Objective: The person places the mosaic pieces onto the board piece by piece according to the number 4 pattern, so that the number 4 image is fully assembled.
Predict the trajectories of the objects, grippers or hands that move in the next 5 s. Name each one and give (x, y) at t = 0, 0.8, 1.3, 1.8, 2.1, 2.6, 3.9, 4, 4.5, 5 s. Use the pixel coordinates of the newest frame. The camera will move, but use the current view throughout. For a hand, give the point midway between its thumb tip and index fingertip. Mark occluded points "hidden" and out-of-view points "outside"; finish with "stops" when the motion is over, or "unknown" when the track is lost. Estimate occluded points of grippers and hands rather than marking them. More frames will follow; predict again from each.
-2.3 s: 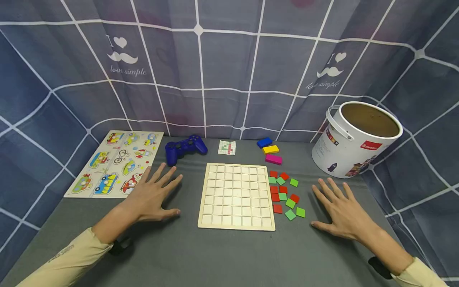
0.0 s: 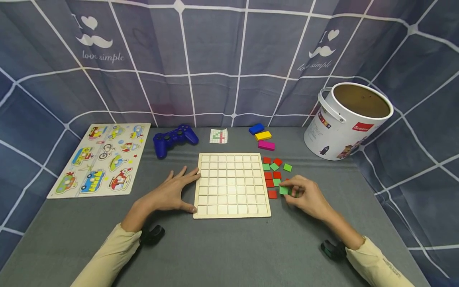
light green square tile: (283, 191) (259, 167) (246, 161) (240, 158) stops
right hand: (282, 193) (258, 169) (245, 163) (240, 159) (237, 159) (236, 160) (264, 166) (265, 167) (265, 167) (260, 163)

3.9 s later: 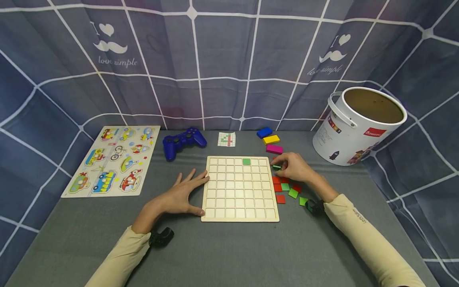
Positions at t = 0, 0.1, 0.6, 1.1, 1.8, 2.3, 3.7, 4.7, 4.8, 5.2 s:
light green square tile: (276, 167) (275, 168) (275, 169) (270, 164) (249, 165) (240, 168) stops
bright green square tile: (297, 171) (297, 171) (297, 171) (297, 171) (297, 171) (297, 171) hidden (296, 172) (296, 172) (286, 169)
right hand: (273, 170) (273, 171) (273, 171) (268, 167) (247, 167) (237, 170) (277, 165) (298, 175) (298, 174) (286, 172)

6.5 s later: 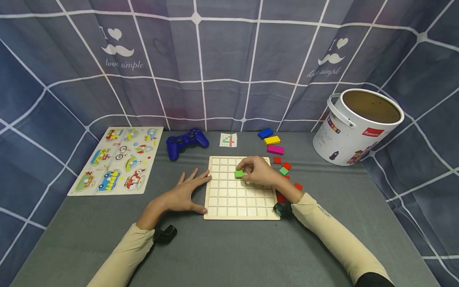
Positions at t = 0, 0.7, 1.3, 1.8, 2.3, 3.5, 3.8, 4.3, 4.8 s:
bright green square tile: (304, 201) (304, 201) (304, 201) (304, 201) (304, 201) (293, 194) (278, 189) (256, 184) (239, 179)
right hand: (238, 175) (230, 177) (238, 174) (267, 178) (292, 192) (294, 196) (277, 192) (255, 187) (238, 183)

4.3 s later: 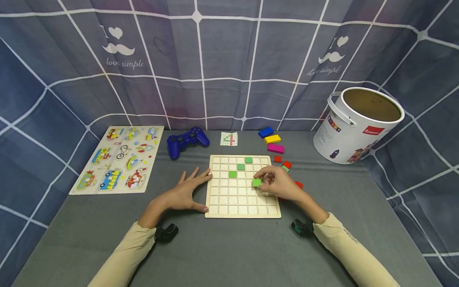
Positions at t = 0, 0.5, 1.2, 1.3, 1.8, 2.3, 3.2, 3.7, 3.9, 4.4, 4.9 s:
bright green square tile: (257, 183) (240, 178) (227, 181) stops
light green square tile: (285, 168) (285, 168) (285, 168) (285, 168) (285, 168) (285, 168) (285, 169) (283, 169) (283, 169) (283, 168) (270, 169)
right hand: (256, 185) (239, 181) (225, 183) (224, 184) (221, 185) (231, 179) (287, 173) (284, 170) (283, 171) (282, 169) (269, 171)

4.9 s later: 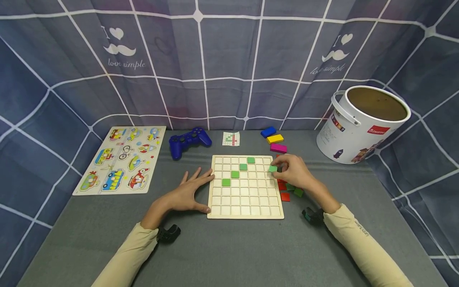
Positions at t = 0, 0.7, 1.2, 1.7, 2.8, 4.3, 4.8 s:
light green square tile: (273, 169) (246, 181) (230, 189) (226, 191) stops
light green square tile: (290, 187) (290, 187) (290, 187) (290, 187) hidden (291, 187) (277, 185)
right hand: (271, 171) (245, 183) (228, 192) (224, 194) (251, 189) (290, 191) (276, 188)

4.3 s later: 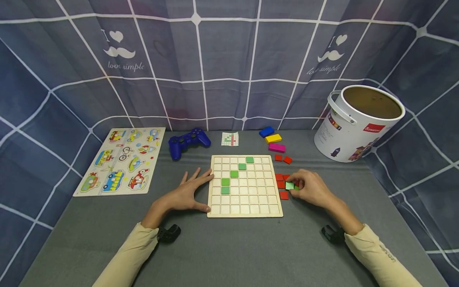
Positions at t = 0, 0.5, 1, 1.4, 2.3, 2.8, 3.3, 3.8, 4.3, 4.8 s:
light green square tile: (290, 186) (276, 183) (262, 183) (257, 184) (295, 172) stops
bright green square tile: (298, 190) (298, 190) (298, 190) (298, 190) (298, 190) (297, 191) (297, 196) (296, 199) (296, 199) (280, 192)
right hand: (288, 189) (275, 187) (260, 186) (257, 187) (295, 173) (295, 190) (295, 197) (295, 203) (295, 201) (279, 195)

